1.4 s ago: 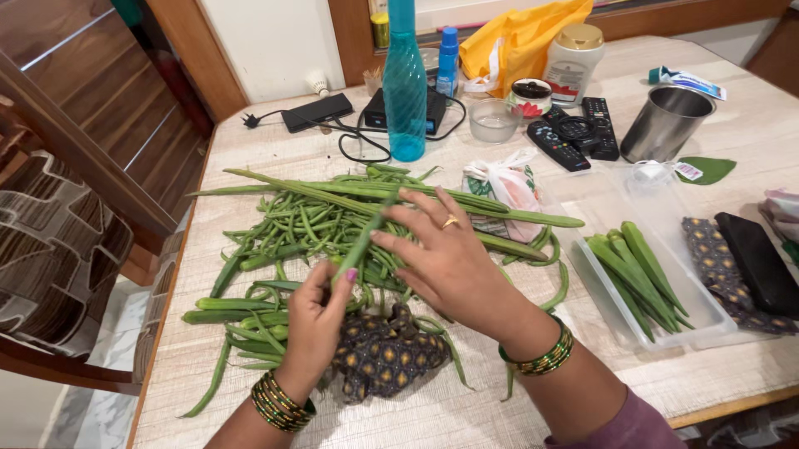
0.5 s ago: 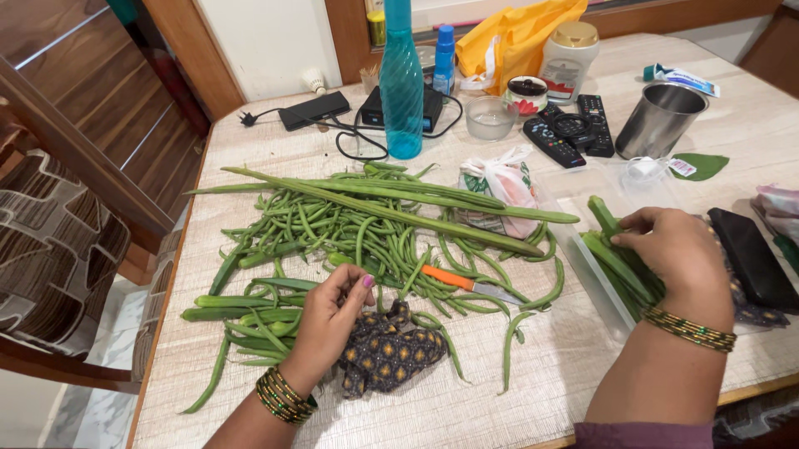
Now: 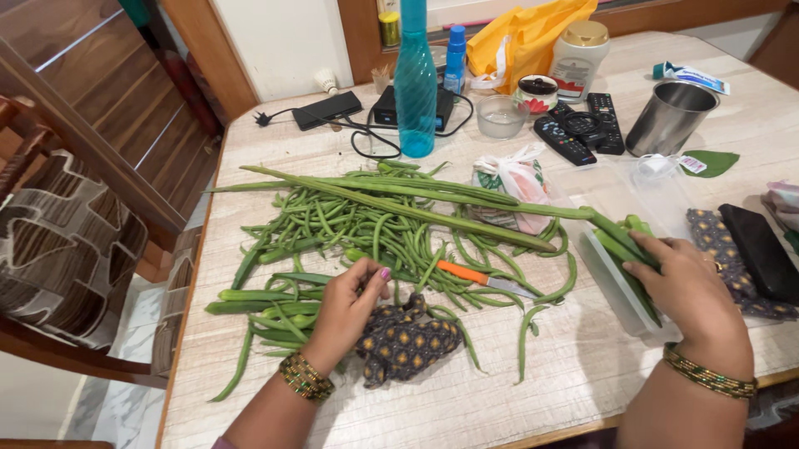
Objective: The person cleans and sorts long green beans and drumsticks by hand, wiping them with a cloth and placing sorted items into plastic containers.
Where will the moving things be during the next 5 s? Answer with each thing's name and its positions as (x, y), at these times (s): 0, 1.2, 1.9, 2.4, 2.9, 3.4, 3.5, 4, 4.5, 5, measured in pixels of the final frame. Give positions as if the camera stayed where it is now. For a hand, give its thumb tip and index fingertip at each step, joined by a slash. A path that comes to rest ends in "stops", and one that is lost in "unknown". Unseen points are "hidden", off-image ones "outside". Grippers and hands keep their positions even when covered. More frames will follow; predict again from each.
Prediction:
single okra pod: (623, 239) (608, 200) (617, 198) hidden hidden hidden hidden hidden hidden hidden
bunch of okra pods: (634, 259) (613, 229) (619, 221) (619, 226) (660, 254) (697, 257) (627, 232) (609, 241) (618, 238) (674, 281)
clear plastic container: (639, 264) (639, 264) (639, 264) (629, 256) (702, 332) outside stops
long light green drumstick: (459, 197) (459, 197) (459, 197) (453, 197) (434, 218) stops
left hand: (384, 275)/(385, 283) (397, 281)/(391, 282) (396, 284)/(391, 283) (401, 288)/(394, 285) (546, 352)/(544, 323) (657, 283)/(656, 244) (642, 251)/(624, 233) (608, 225)/(609, 218) (622, 236)/(605, 222) (630, 306)/(610, 259)
right hand: (627, 265)/(634, 231) (607, 211)/(604, 189) (640, 221)/(631, 201) (618, 232)/(613, 207) (666, 262)/(660, 234) (713, 279)/(719, 215) (709, 257)/(749, 177) (590, 279)/(599, 216) (656, 272)/(696, 184) (712, 295)/(683, 231)

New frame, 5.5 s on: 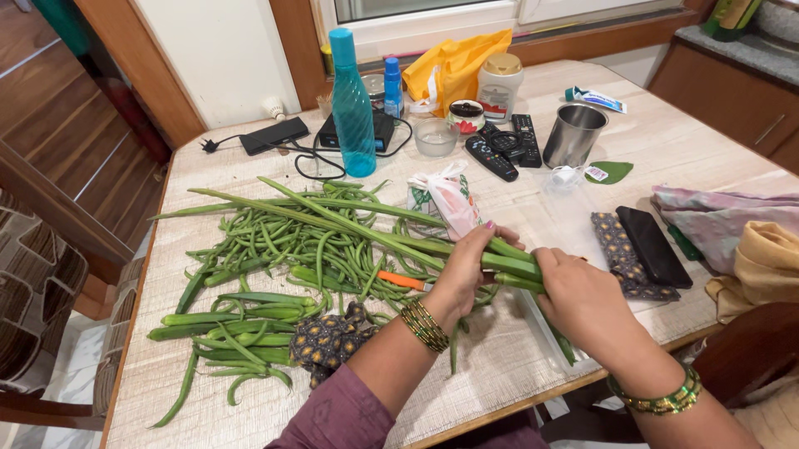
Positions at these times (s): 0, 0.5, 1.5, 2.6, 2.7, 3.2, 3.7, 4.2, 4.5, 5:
bunch of okra pods: (512, 264) (511, 250) (499, 268) (506, 288) (504, 290) (506, 290) (503, 284) (518, 267) (504, 285) (510, 294)
left hand: (489, 222)/(513, 237) (519, 232)/(524, 232) (501, 231)/(510, 237) (522, 275)/(507, 253) (523, 276)/(508, 255) (523, 275)/(509, 253) (520, 273)/(505, 250) (512, 274)/(482, 237) (521, 305)/(512, 250) (514, 332)/(499, 233)
right hand: (538, 292)/(539, 261) (513, 284)/(528, 245) (549, 315)/(555, 254) (532, 305)/(538, 245) (545, 314)/(546, 265) (553, 318)/(545, 315) (559, 314)/(558, 311) (553, 287)/(532, 247) (526, 291)/(493, 239) (526, 317)/(508, 252)

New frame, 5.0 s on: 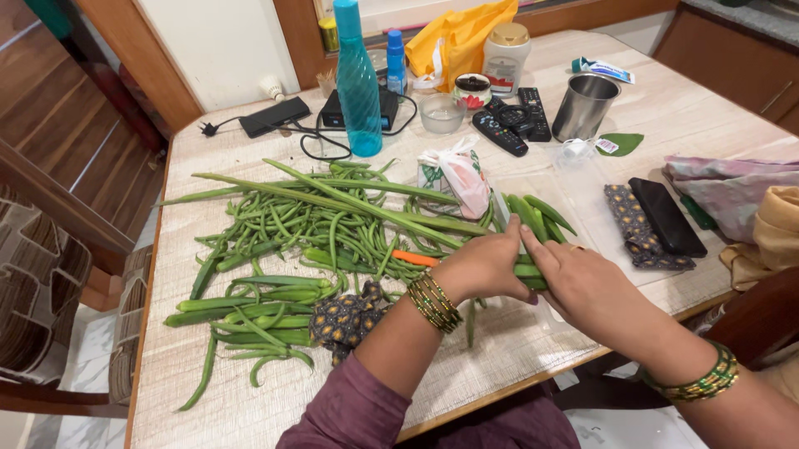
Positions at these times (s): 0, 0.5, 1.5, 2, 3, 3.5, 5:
bunch of okra pods: (527, 271) (560, 272) (566, 280) (564, 279) (565, 279) (565, 279) (544, 277)
left hand: (533, 308)/(512, 210) (560, 249)/(545, 224) (562, 300)/(563, 261) (556, 294)/(563, 268) (563, 297)/(549, 265) (557, 295)/(554, 269) (532, 291)/(530, 227)
right hand: (544, 293)/(523, 228) (551, 283)/(577, 252) (571, 236)/(561, 226) (549, 217)/(531, 205) (569, 235)/(553, 210) (586, 267)/(580, 247) (552, 304)/(549, 265)

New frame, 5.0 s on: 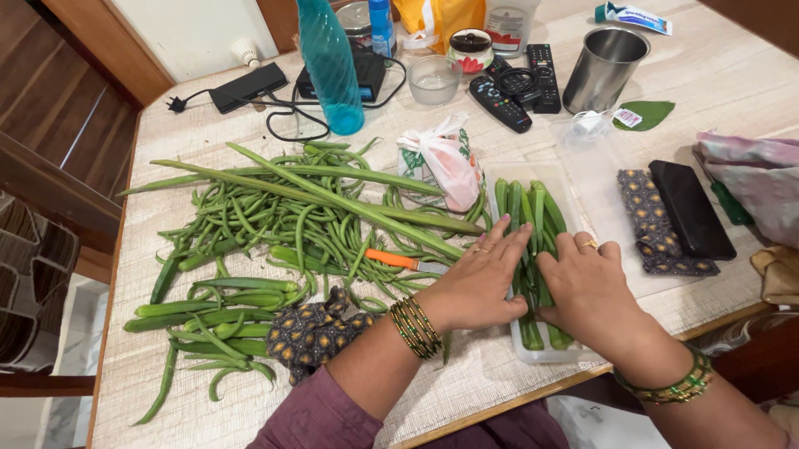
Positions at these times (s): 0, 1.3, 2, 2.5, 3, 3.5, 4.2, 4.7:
left hand: (521, 303)/(524, 226) (521, 305)/(537, 275) (525, 307)/(552, 291) (522, 307)/(549, 292) (520, 306)/(546, 295) (520, 305)/(545, 295) (524, 309)/(540, 295) (522, 301)/(537, 269)
right hand: (544, 316)/(544, 272) (563, 313)/(554, 295) (578, 310)/(570, 299) (573, 313)/(575, 292) (577, 309)/(565, 281) (568, 258)/(552, 242) (553, 252)/(555, 230) (555, 251)/(563, 239)

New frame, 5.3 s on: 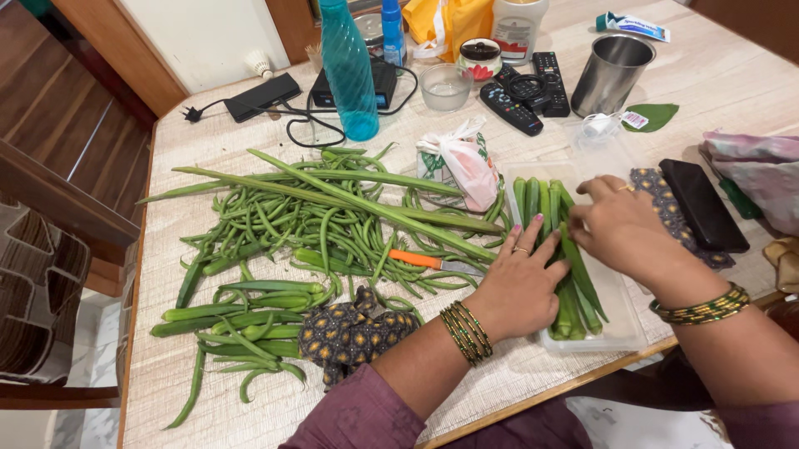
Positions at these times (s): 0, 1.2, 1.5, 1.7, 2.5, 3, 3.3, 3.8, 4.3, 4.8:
left hand: (550, 297)/(565, 259) (545, 296)/(539, 261) (548, 297)/(542, 260) (548, 297)/(541, 261) (547, 292)/(556, 230) (549, 293)/(553, 230) (549, 292)/(551, 232) (549, 292)/(552, 234) (552, 291)/(547, 228) (532, 259)/(525, 198)
right hand: (574, 231)/(575, 221) (558, 199)/(571, 198) (586, 270)/(579, 260) (583, 268)/(576, 252) (582, 253)/(576, 237) (570, 245)/(567, 223) (579, 255)/(563, 228) (582, 259)/(585, 239) (569, 183)/(580, 172) (562, 219)/(562, 206)

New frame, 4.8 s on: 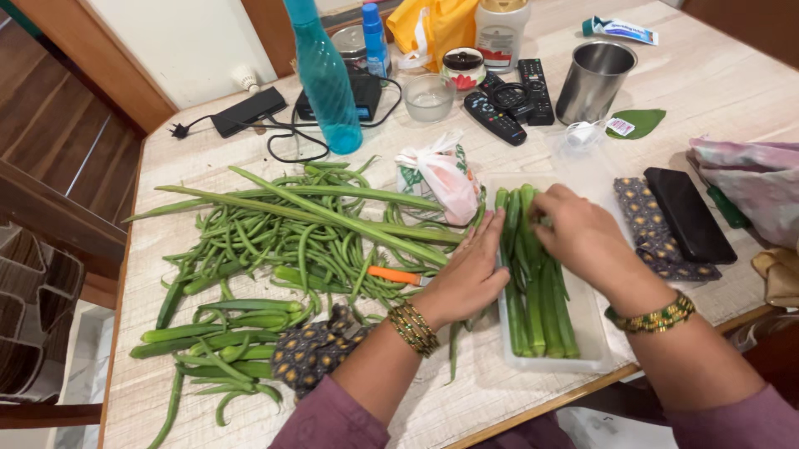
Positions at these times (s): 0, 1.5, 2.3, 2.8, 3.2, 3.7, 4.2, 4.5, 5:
clear plastic container: (544, 269) (525, 264) stops
crumpled dark patterned cloth: (317, 349) (317, 349) (317, 349) (317, 349) (307, 336) (328, 361) (241, 302) (331, 264) (302, 316)
thick okra pod: hidden hidden hidden hidden (248, 300) (257, 304) (287, 294) (309, 286) (289, 277)
left hand: (505, 274)/(498, 212) (500, 273)/(498, 217) (500, 278)/(503, 257) (442, 240)/(431, 191) (221, 266)/(224, 248) (241, 318)/(240, 299) (260, 305)/(259, 276) (299, 319)/(306, 310) (280, 324)/(283, 311)
right hand: (536, 232)/(535, 219) (552, 315)/(522, 305) (532, 244)/(518, 225) (484, 273)/(486, 267) (310, 332)/(301, 313) (305, 347)/(283, 329) (260, 319)/(221, 283) (336, 246)/(323, 226) (284, 280)/(285, 282)

